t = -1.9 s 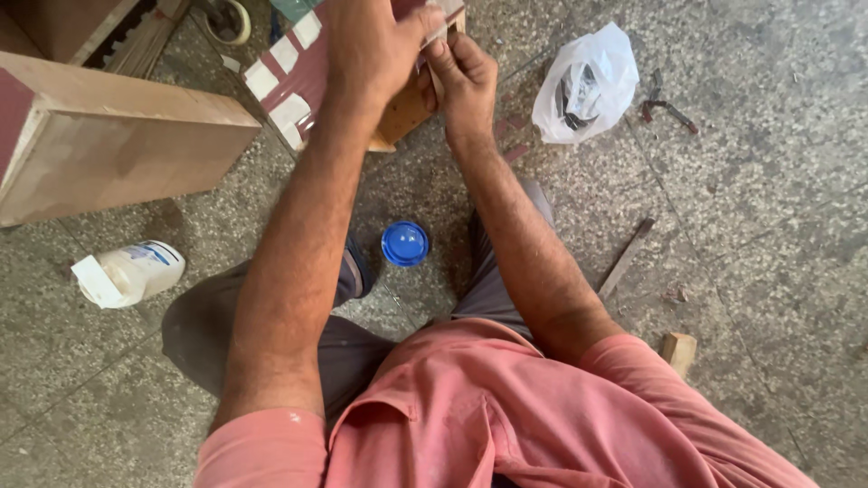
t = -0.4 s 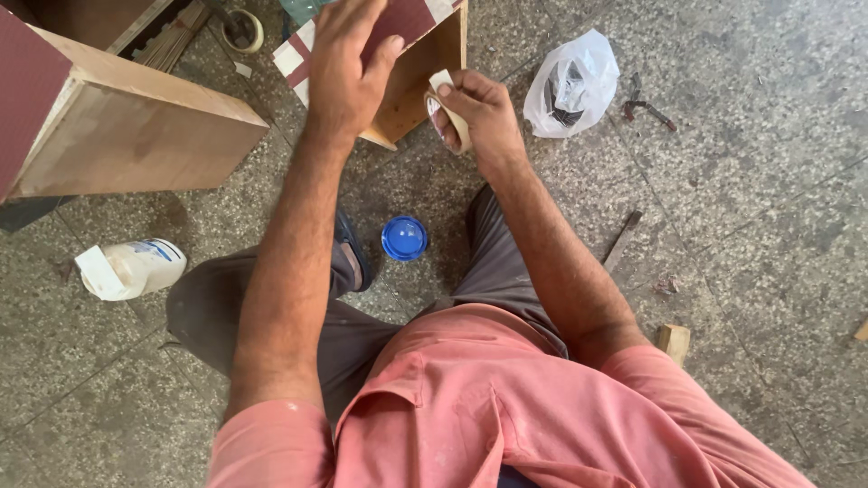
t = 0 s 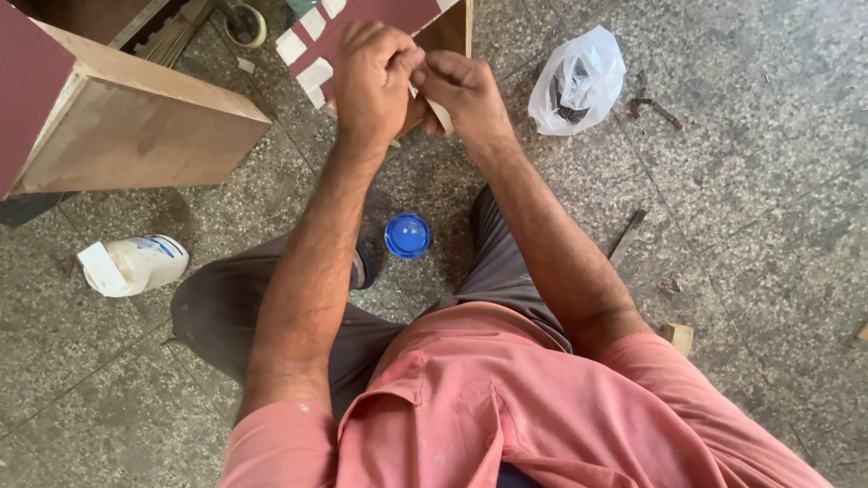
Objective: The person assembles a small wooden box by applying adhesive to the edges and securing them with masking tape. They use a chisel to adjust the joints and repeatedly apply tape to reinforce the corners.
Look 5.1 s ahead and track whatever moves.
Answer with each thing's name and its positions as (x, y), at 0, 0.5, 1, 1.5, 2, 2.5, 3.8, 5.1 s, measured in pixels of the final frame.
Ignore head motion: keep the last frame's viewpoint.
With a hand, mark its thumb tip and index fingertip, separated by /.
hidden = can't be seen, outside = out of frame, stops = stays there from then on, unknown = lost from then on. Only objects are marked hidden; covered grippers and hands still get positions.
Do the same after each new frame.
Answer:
masking tape roll: (434, 108) (431, 83) (428, 111) (426, 136) (412, 104) (414, 91) (426, 141) (400, 137)
narrow wooden drawer box with taped maroon face: (380, 61) (387, 67) (383, 70) (407, 65) (388, 61) (395, 51) (412, 42) (401, 69)
left hand: (422, 45)/(413, 54) (436, 30)/outside (434, 48)/(415, 7) (402, 31)/outside (415, 37)/(380, 8) (415, 28)/(394, 3) (402, 44)/outside (394, 83)/(352, 38)
right hand: (418, 71)/(411, 82) (436, 69)/(430, 75) (437, 56)/(428, 68) (422, 119)/(416, 127) (401, 55)/(399, 73) (409, 58)/(407, 71) (413, 104)/(415, 105) (398, 104)/(402, 121)

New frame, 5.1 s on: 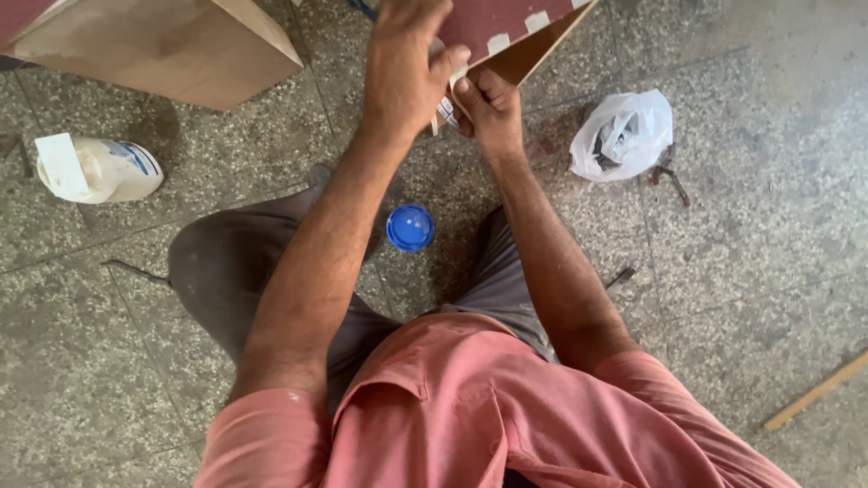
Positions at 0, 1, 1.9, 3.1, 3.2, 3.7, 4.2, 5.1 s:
masking tape roll: (452, 108) (458, 136) (449, 132) (456, 122) (460, 122) (492, 168) (577, 218) hidden
narrow wooden drawer box with taped maroon face: (495, 41) (491, 51) (491, 37) (514, 25) (512, 24) (491, 36) (499, 46) (479, 171)
left hand: (472, 53)/outside (436, 43)/(433, 9) (454, 42)/outside (453, 51)/(442, 7) (449, 51)/(440, 10) (432, 42)/(427, 16) (437, 33)/(427, 11) (456, 165)/(440, 86)
right hand: (462, 75)/(459, 93) (462, 95)/(455, 104) (445, 79)/(441, 95) (459, 69)/(456, 85) (459, 64)/(454, 76) (492, 127)/(507, 113) (569, 217)/(591, 191) (476, 195)/(473, 162)

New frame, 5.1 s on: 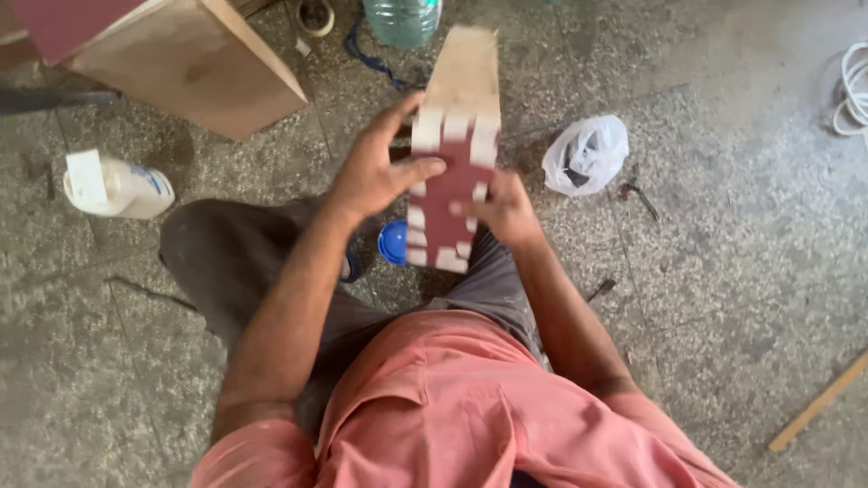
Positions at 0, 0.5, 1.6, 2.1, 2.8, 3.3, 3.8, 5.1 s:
narrow wooden drawer box with taped maroon face: (456, 156) (475, 173) (583, 64) (573, 45) (587, 39) (508, 26) stops
wide wooden drawer box with maroon laminate: (165, 61) (165, 61) (165, 61) (165, 61) outside outside outside outside
left hand: (438, 164)/(423, 97) (453, 221)/(441, 171) (256, 201)/(246, 185) (133, 77)/(75, 50) (153, 70)/(87, 33) (137, 50)/(89, 20) (143, 51)/(105, 20) (129, 11)/outside
right hand: (458, 197)/(454, 168) (478, 254)/(471, 232) (636, 7)/outside outside outside outside outside outside

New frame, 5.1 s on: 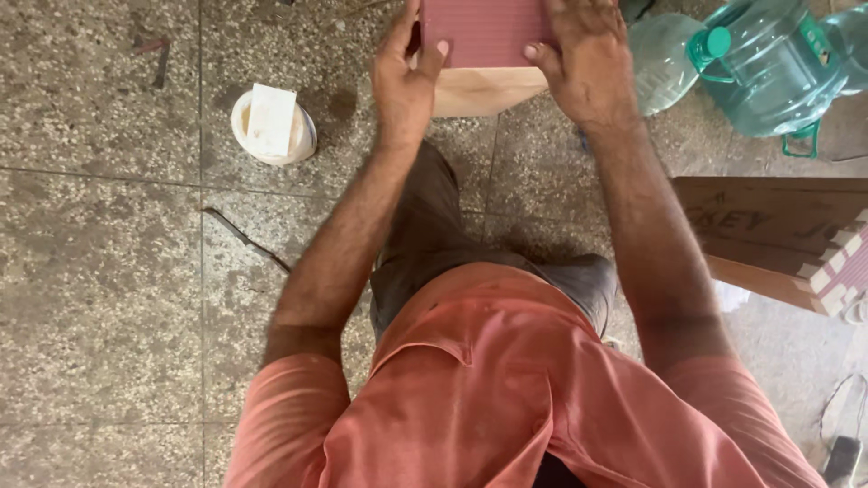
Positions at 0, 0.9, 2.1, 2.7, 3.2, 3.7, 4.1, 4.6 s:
wide wooden drawer box with maroon laminate: (488, 52) (496, 44) (485, 53) (485, 59) (488, 61) (488, 52) (487, 58) (471, 63)
left hand: (443, 42)/outside (421, 38)/(403, 2) unknown
right hand: (531, 48)/outside (566, 41)/(587, 0) (489, 60)/outside (481, 59)/(506, 2) (488, 56)/outside (490, 50)/outside (494, 54)/outside (568, 38)/(572, 27)

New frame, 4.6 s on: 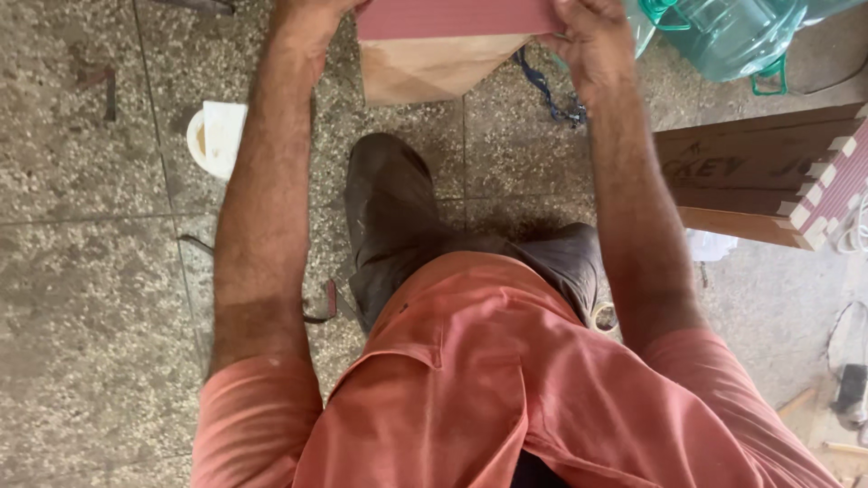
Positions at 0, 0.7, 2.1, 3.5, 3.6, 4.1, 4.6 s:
masking tape roll: (605, 316) (605, 316) (605, 316) (605, 316) (605, 316) (605, 316) (574, 394)
wide wooden drawer box with maroon laminate: (454, 43) (418, 70) (461, 135) (444, 130) (420, 103) stops
left hand: outside (364, 125)/(334, 39) (453, 161)/(458, 121) (428, 143)/(385, 81) (410, 156)/(369, 109) (512, 300)/(508, 300) (548, 309)/(549, 305)
right hand: (555, 4)/outside (504, 113)/(514, 69) (583, 170)/(590, 160) (606, 170)/(600, 161) (634, 237)/(630, 230) (640, 386)/(636, 386) (612, 393)/(605, 394)

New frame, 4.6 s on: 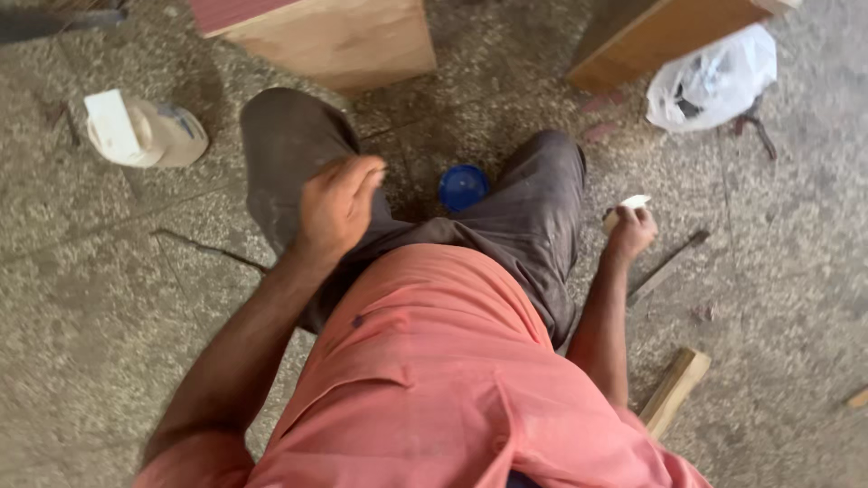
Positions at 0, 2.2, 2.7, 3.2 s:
masking tape roll: (625, 213) (337, 140) outside outside
wide wooden drawer box with maroon laminate: (325, 35) (206, 14) (194, 27) (218, 43)
left hand: (378, 165)/(379, 159) (312, 9)/outside (96, 21)/outside unknown
right hand: (636, 190)/(629, 196) (305, 122)/(310, 129) (416, 14)/(416, 11) (240, 31)/(224, 5)

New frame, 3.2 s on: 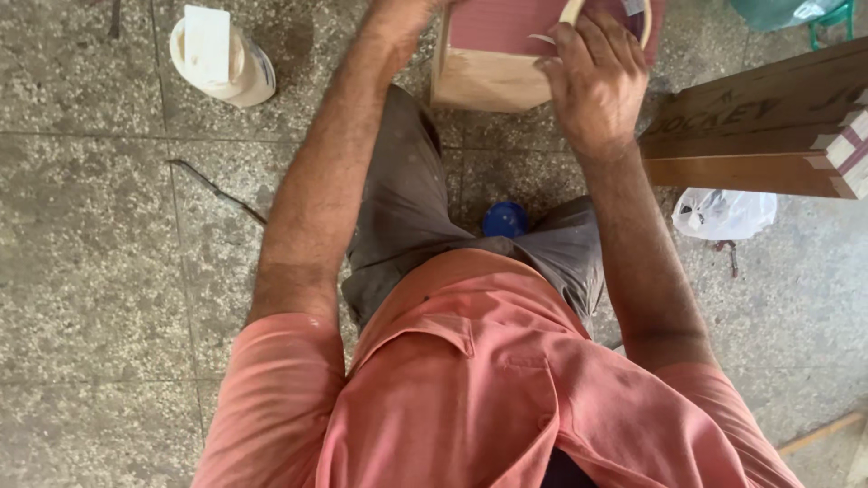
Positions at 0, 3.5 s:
masking tape roll: (608, 19) (564, 135)
right hand: (544, 55)/(563, 36) (567, 94)/(556, 107)

